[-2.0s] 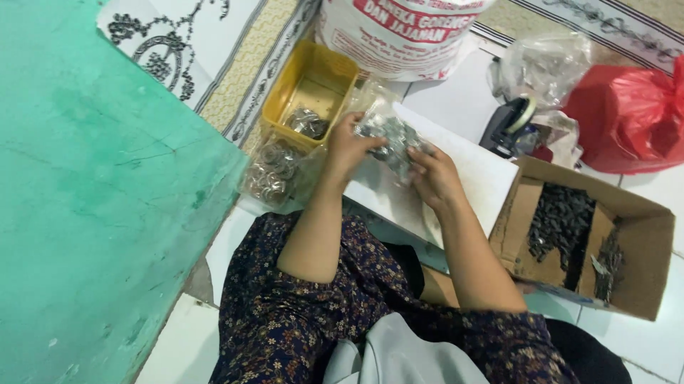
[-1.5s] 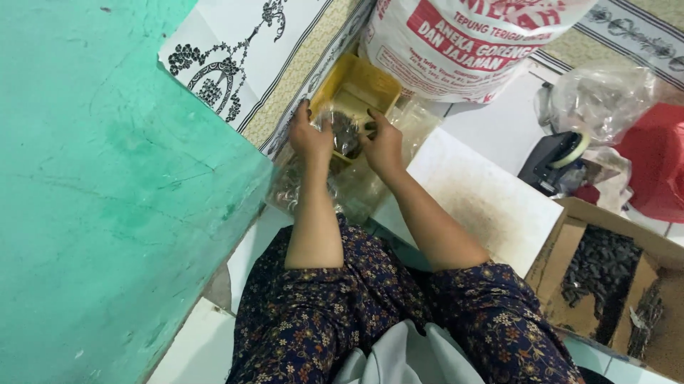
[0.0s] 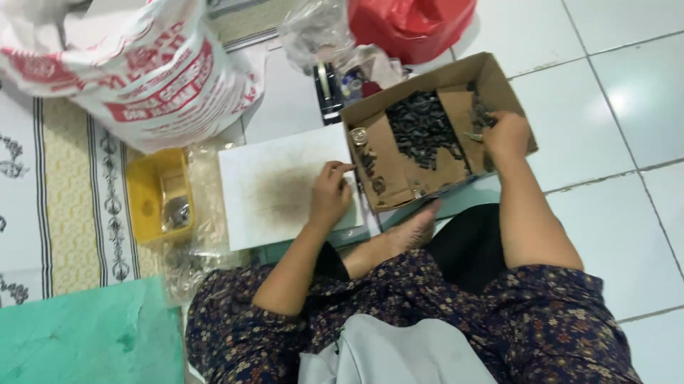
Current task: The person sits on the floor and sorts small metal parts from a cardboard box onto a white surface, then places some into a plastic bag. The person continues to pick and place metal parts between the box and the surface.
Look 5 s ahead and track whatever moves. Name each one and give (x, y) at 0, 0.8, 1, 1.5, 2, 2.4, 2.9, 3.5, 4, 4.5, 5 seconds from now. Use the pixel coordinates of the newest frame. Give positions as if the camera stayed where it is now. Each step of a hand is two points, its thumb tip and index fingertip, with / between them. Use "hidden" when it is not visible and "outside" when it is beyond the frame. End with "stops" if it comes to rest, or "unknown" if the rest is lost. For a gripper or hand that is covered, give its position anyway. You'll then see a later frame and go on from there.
bunch of flat silver metal plates: hidden (481, 117) (479, 118) (475, 119) (474, 114) (476, 117) (481, 116) (397, 136) (288, 191) (277, 190) (277, 190)
left hand: (346, 184)/(354, 168) (462, 139)/(461, 126) (472, 138)/(465, 126) (478, 135)/(470, 122) (487, 112)/(459, 116) (475, 114)/(466, 121) (477, 118)/(468, 120) (390, 136)/(380, 134) (289, 198)/(270, 186) (254, 196)/(242, 183) (428, 129)/(426, 116)
right hand: (489, 129)/(490, 119) (477, 139)/(479, 123) (480, 137)/(480, 127) (481, 124)/(485, 116) (486, 111)/(488, 101) (488, 112)/(494, 100) (498, 109)/(502, 97) (404, 129)/(409, 114) (294, 187)/(291, 168) (363, 143)/(358, 126) (477, 129)/(477, 125)

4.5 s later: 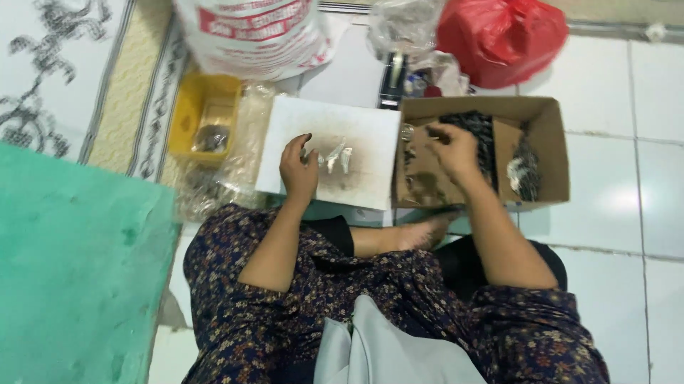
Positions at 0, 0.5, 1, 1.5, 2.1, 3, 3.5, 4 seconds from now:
bunch of flat silver metal plates: hidden (516, 164) (518, 158) (518, 158) (523, 154) (519, 150) (453, 151) (342, 157)
left hand: (314, 151)/(308, 135) (493, 153)/(496, 139) (500, 156)/(503, 154) (514, 164)/(516, 153) (527, 156)/(520, 150) (527, 143)/(517, 137) (459, 144)/(445, 139) (343, 142)/(334, 136)
right hand: (430, 142)/(431, 125) (530, 171)/(531, 167) (525, 167)/(526, 167) (526, 168)/(529, 167) (532, 158)/(537, 154) (532, 140)/(544, 136) (457, 141)/(458, 146) (346, 144)/(350, 143)

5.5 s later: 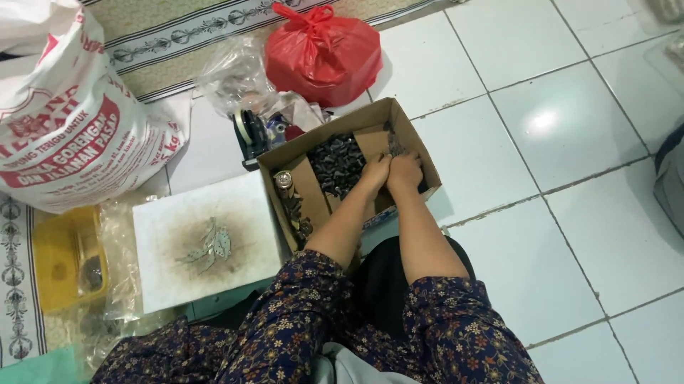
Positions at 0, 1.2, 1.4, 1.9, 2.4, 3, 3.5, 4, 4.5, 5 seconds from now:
bunch of flat silver metal plates: (393, 153) (381, 158) (328, 176) (215, 244) (198, 245) hidden hidden hidden hidden hidden
bunch of flat silver metal plates: hidden hidden hidden hidden hidden hidden (393, 156) (390, 157) (396, 149) (353, 169)
left hand: (393, 150)/(383, 153) (380, 147)/(370, 151) (328, 168)/(324, 171) (216, 248)/(218, 251) (179, 251)/(157, 244) (312, 183)/(304, 173) (390, 170)/(389, 155) (390, 161)/(385, 159) (399, 152)/(390, 150) (350, 170)/(343, 164)
right hand: (400, 172)/(405, 160) (383, 156)/(388, 148) (329, 179)/(338, 165) (227, 245)/(231, 233) (228, 219)/(222, 202) (401, 171)/(403, 161) (398, 176)/(402, 162) (403, 166)/(400, 172) (401, 151)/(407, 146) (356, 168)/(362, 156)

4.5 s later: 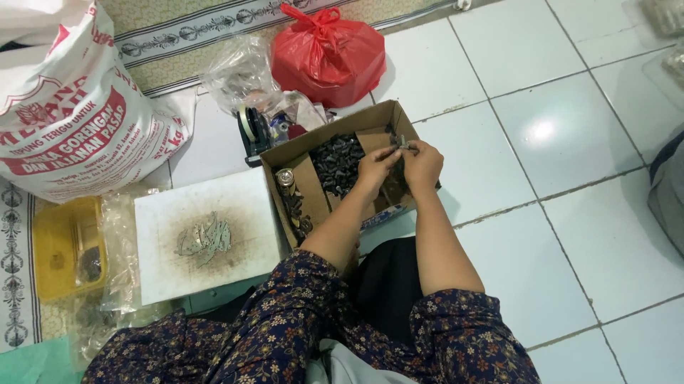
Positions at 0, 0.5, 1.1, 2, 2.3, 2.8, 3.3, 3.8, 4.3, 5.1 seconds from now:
bunch of flat silver metal plates: (400, 147) (357, 165) (203, 228) hidden hidden hidden hidden hidden hidden hidden
bunch of flat silver metal plates: hidden hidden hidden hidden (390, 158) (392, 159) (380, 159) (294, 197) (197, 234) hidden
left hand: (403, 150)/(394, 148) (355, 166)/(348, 160) (195, 237)/(183, 225) (351, 167)/(347, 156) (395, 157)/(382, 157) (396, 153)/(393, 159) (383, 164)/(372, 156) (293, 201)/(285, 192) (190, 239)/(180, 230) (312, 173)/(311, 166)
right hand: (405, 149)/(411, 145) (360, 165)/(366, 153) (210, 224)/(212, 210) (405, 169)/(405, 170) (401, 170)/(400, 173) (398, 164)/(400, 171) (379, 155)/(385, 147) (292, 198)/(293, 183) (200, 236)/(201, 214) (403, 170)/(407, 166)

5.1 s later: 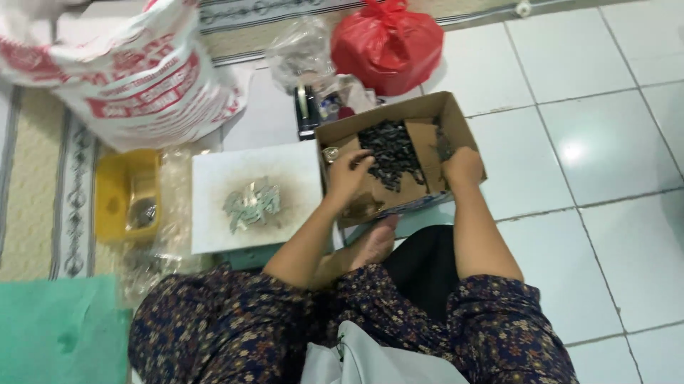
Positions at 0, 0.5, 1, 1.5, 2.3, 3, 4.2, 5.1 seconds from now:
bunch of flat silver metal plates: hidden (445, 150) (445, 150) (443, 150) (442, 156) (435, 140) (250, 201) hidden
left hand: (371, 155)/(369, 149) (455, 141)/(437, 150) (453, 145)/(440, 153) (443, 146)/(430, 152) (441, 151)/(430, 148) (440, 142)/(425, 135) (222, 205)/(214, 194) (399, 158)/(400, 146)
right hand: (452, 165)/(456, 162) (448, 166)/(446, 168) (449, 162)/(449, 164) (453, 152)/(452, 150) (456, 146)/(461, 142) (442, 149)/(447, 143) (273, 197)/(272, 182) (432, 177)/(436, 168)

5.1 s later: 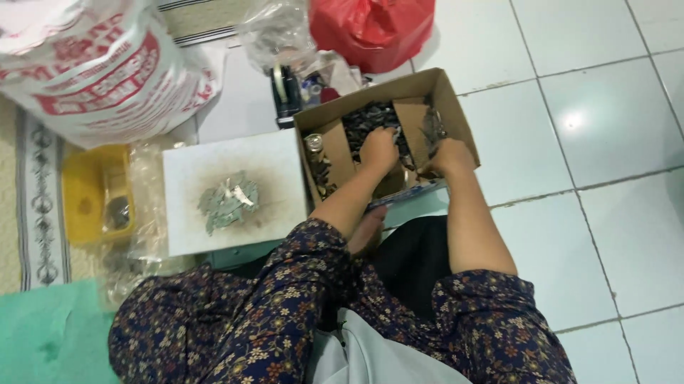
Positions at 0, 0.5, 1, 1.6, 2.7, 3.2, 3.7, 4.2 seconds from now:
bunch of flat silver metal plates: hidden (436, 133) (430, 133) (430, 141) (307, 181) (235, 201) hidden hidden
left hand: (394, 147)/(394, 134) (391, 137)/(391, 134) (403, 128)/(396, 128) (421, 135)/(415, 135) (303, 178)/(298, 169) (216, 205)/(195, 196) (265, 175)/(258, 162) (422, 143)/(414, 134)
right hand: (429, 168)/(433, 158) (444, 143)/(442, 144) (438, 146)/(437, 149) (443, 138)/(448, 135) (313, 183)/(317, 176) (250, 195)/(255, 176) (424, 137)/(431, 126) (438, 148)/(440, 138)

